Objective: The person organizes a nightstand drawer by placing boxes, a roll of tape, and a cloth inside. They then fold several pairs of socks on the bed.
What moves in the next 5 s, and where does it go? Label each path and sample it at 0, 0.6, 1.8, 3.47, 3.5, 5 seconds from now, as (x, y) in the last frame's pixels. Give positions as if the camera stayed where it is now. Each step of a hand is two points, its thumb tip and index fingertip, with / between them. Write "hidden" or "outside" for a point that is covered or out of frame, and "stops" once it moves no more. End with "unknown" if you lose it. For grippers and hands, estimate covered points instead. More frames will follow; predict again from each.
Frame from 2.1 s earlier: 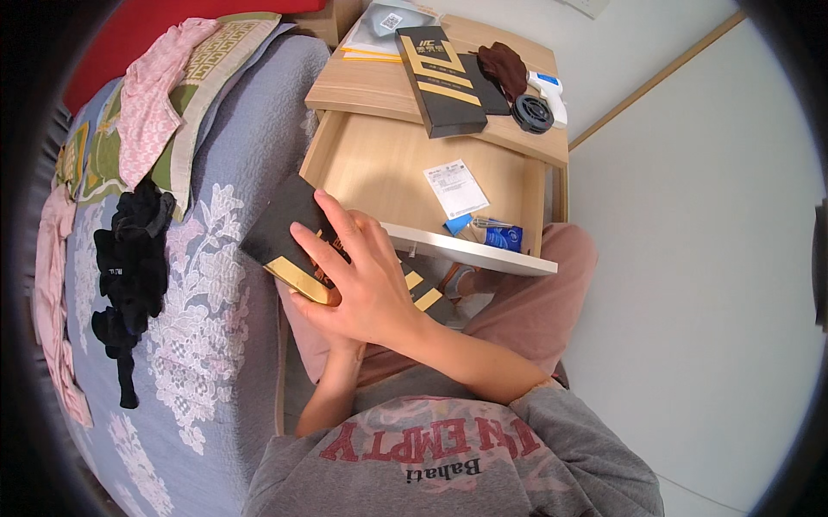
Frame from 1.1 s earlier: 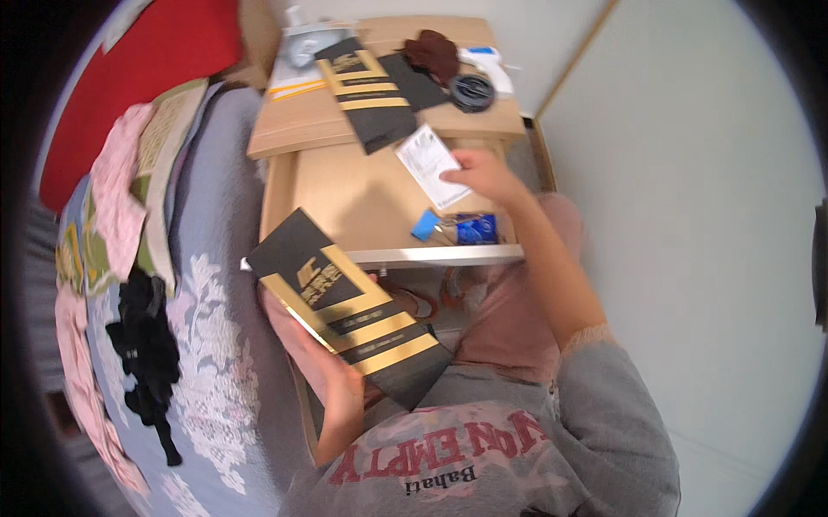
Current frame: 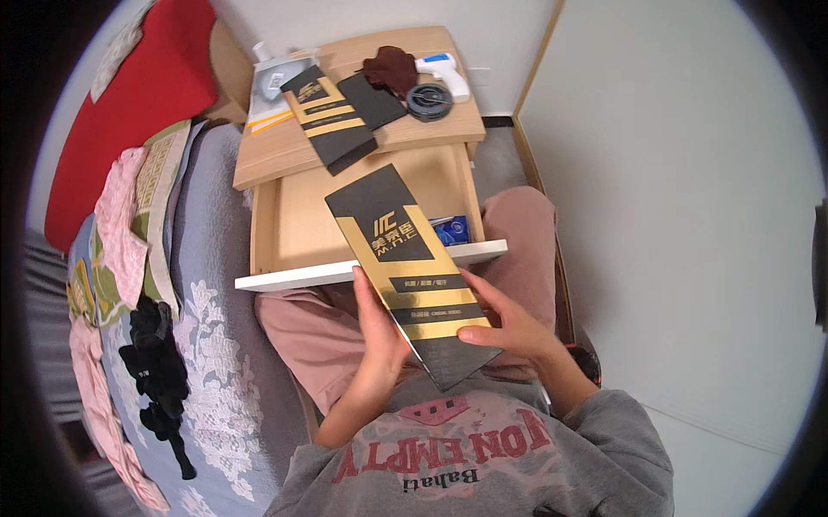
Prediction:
black and gold box: (411, 274) (404, 243) (437, 178) (428, 181) stops
brown cloth: (391, 69) (391, 69) (391, 69) (391, 69) (391, 69) (388, 173)
blue tissue packet: (450, 230) (450, 230) (446, 231) (445, 261) (445, 260) (377, 98)
left hand: (349, 271)/(387, 252) (382, 210)/(399, 216) (439, 185)/(407, 176) (374, 278)/(363, 271) (369, 277)/(359, 272) (273, 157)/(258, 146)
right hand: (462, 336)/(455, 273) (450, 281)/(447, 244) (444, 248)/(450, 249) (450, 248)/(442, 248) (449, 249)/(442, 249) (397, 171)/(376, 142)

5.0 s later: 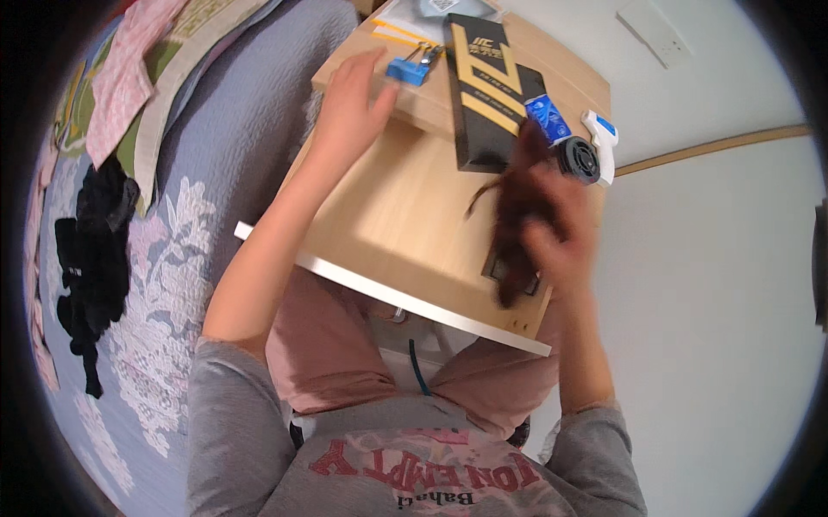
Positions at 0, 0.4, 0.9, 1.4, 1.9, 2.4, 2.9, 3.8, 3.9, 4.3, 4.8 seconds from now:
brown cloth: (520, 213) (421, 188) (330, 231) (347, 147) (476, 182) (356, 192) (282, 221) (282, 246) (321, 266) (487, 318) (484, 301)
wooden drawer with white front: (414, 233) (394, 221) (373, 195) (402, 210) (403, 210) (391, 207) (396, 207) (432, 233) (433, 234) stops
left hand: (393, 84)/(385, 56) (374, 300)/(363, 281) (303, 218)/(298, 185) (294, 227)/(298, 174) (296, 227)/(300, 177) (278, 240)/(264, 190) (233, 253)/(215, 218) (271, 239)/(277, 203) (270, 240)/(276, 204) (270, 237)/(277, 204) (272, 234)/(284, 200)
right hand: (533, 222)/(537, 177) (420, 207)/(424, 170) (345, 245)/(326, 216) (350, 168)/(359, 140) (468, 171)/(485, 153) (350, 173)/(340, 155) (313, 244)/(280, 231) (306, 266)/(302, 262) (340, 280)/(335, 277) (500, 323)/(506, 326) (498, 314)/(488, 302)

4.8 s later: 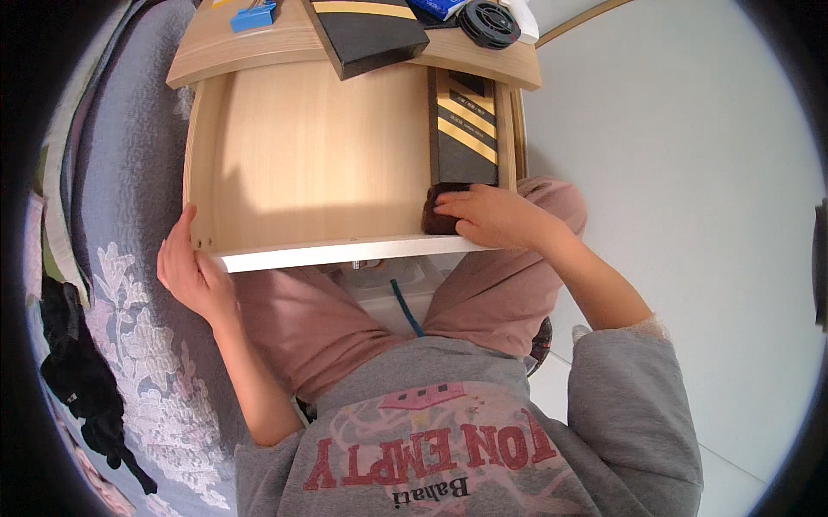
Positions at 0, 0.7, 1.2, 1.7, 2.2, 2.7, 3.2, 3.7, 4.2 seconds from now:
brown cloth: (442, 209) (510, 202) (500, 197) (430, 239) (189, 236) (413, 151) (198, 145) (430, 152) (349, 126)
wooden drawer with white front: (352, 168) (357, 160) (348, 161) (324, 160) (329, 133) (311, 102) (337, 94) (351, 93) (339, 103)
left hand: (194, 248)/(189, 208) (378, 250)/(365, 229) (384, 265)/(360, 242) (171, 290)/(168, 263) (174, 239)/(185, 203) (169, 181)/(187, 149) (164, 170)/(186, 147) (155, 177)/(174, 148) (156, 174)/(161, 161)
right hand: (462, 218)/(448, 209) (531, 204)/(511, 180) (526, 207)/(506, 196) (450, 260)/(410, 247) (206, 224)/(170, 211) (438, 154)/(394, 135) (203, 178)/(182, 168) (429, 174)/(411, 159) (339, 169)/(323, 150)

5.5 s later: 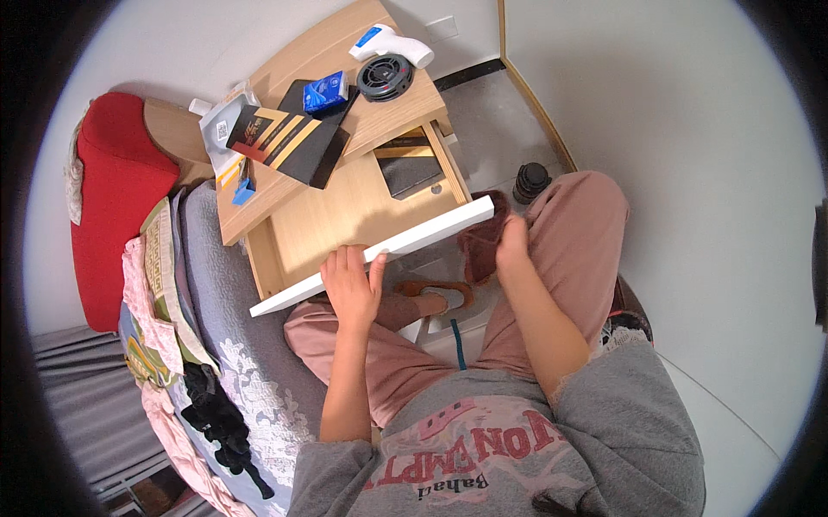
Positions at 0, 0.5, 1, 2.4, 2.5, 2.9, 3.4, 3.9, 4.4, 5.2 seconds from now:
black and gold box (gold base with white lining): (285, 145) (285, 145) (285, 145) (290, 135) (287, 138) (232, 254) (245, 265) (302, 278) (302, 291) (289, 298)
black and gold box lid: (285, 142) (285, 142) (285, 142) (289, 133) (285, 136) (230, 252) (245, 255) (310, 262) (309, 274) (294, 281)
brown cloth: (483, 239) (480, 206) (454, 150) (489, 174) (472, 143) (317, 138) (234, 193) stops
wooden drawer with white front: (356, 220) (368, 239) (366, 237) (335, 260) stops
left hand: (385, 255)/(363, 252) (405, 312)/(378, 304) (409, 315)/(381, 310) (317, 147)/(356, 151) (318, 155)/(352, 154) (289, 307)/(287, 280) (342, 297)/(316, 289) (310, 303)/(329, 254) (313, 306)/(337, 265) (305, 311)/(321, 276)
right hand: (499, 203)/(490, 192) (477, 198)/(468, 185) (450, 151)/(446, 137) (497, 140)/(448, 105) (469, 110)/(432, 94) (303, 107)/(298, 112) (274, 302)/(246, 224) (352, 325)/(329, 236) (341, 329)/(321, 257) (341, 324)/(336, 253)

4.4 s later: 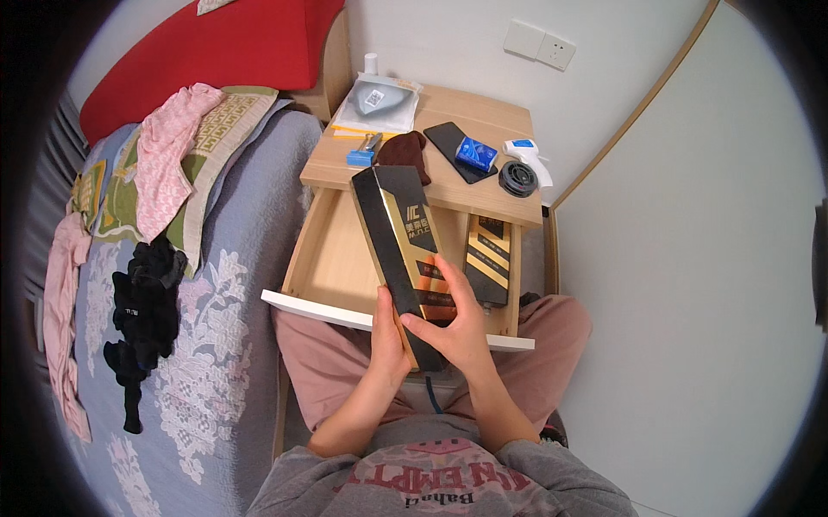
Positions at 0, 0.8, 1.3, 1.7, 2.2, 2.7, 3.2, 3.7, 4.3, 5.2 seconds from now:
black and gold box (gold base with white lining): (391, 269) (377, 266) (364, 261) (371, 274) (385, 290) (373, 287) (345, 267) (377, 247) (367, 237) (434, 275)
black and gold box lid: (411, 261) (411, 257) (502, 241) (437, 254) (425, 270) (408, 273) (375, 256) (392, 317) (332, 247) (430, 331)
left hand: (376, 287)/(412, 271) (373, 286)/(402, 270) (328, 272)/(378, 249) (353, 285)/(339, 253) (351, 279)/(349, 255) (340, 272)/(339, 251) (310, 254)/(311, 236) (371, 289)/(336, 258) (376, 311)/(347, 276) (411, 241)/(421, 248)
right hand: (407, 318)/(439, 256) (417, 313)/(451, 262) (541, 276)/(505, 245) (473, 284)/(446, 275) (429, 299)/(408, 279) (412, 312)/(398, 284) (395, 329)/(396, 281) (427, 285)/(405, 274) (412, 302)/(411, 260) (459, 316)/(460, 298)

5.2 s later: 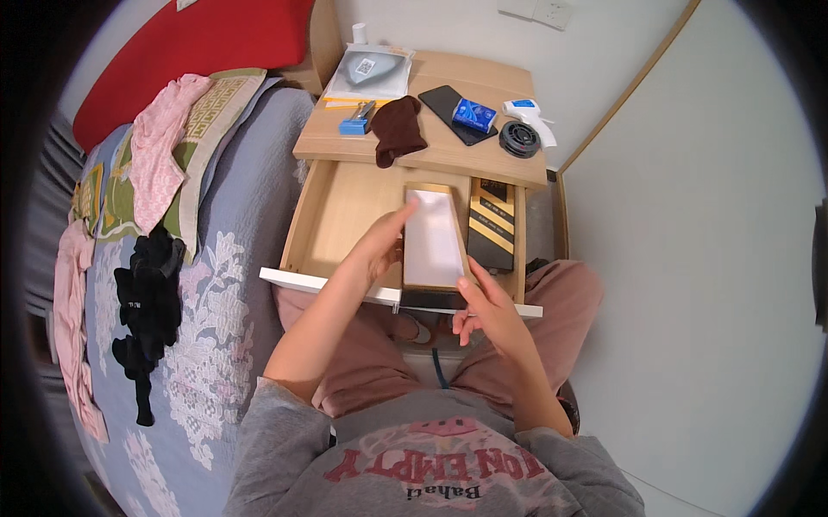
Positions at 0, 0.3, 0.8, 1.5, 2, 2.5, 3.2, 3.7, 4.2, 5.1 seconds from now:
black and gold box (gold base with white lining): (433, 240) (427, 229) (443, 232) stops
blue tissue packet: (474, 116) (474, 116) (474, 116) (456, 84) stops
black smartphone: (453, 112) (453, 112) (453, 112) (453, 112) (448, 155) (440, 227) (445, 208) stops
left hand: (409, 206)/(422, 214) (417, 222)/(415, 207) (429, 231)/(418, 222) (428, 197)/(428, 192) (428, 235)/(420, 217) (431, 257)/(424, 249) (423, 257)/(424, 255) (427, 264)/(428, 252) (423, 258)/(425, 244) (417, 211)/(406, 224)
right hand: (460, 283)/(463, 264) (456, 281)/(458, 273) (477, 227)/(475, 217) (457, 109)/(470, 85) (470, 192)/(458, 153) (471, 255)/(453, 230) (458, 234)/(453, 211) (452, 258)/(449, 219) (450, 251)/(446, 222) (510, 156)/(527, 125)

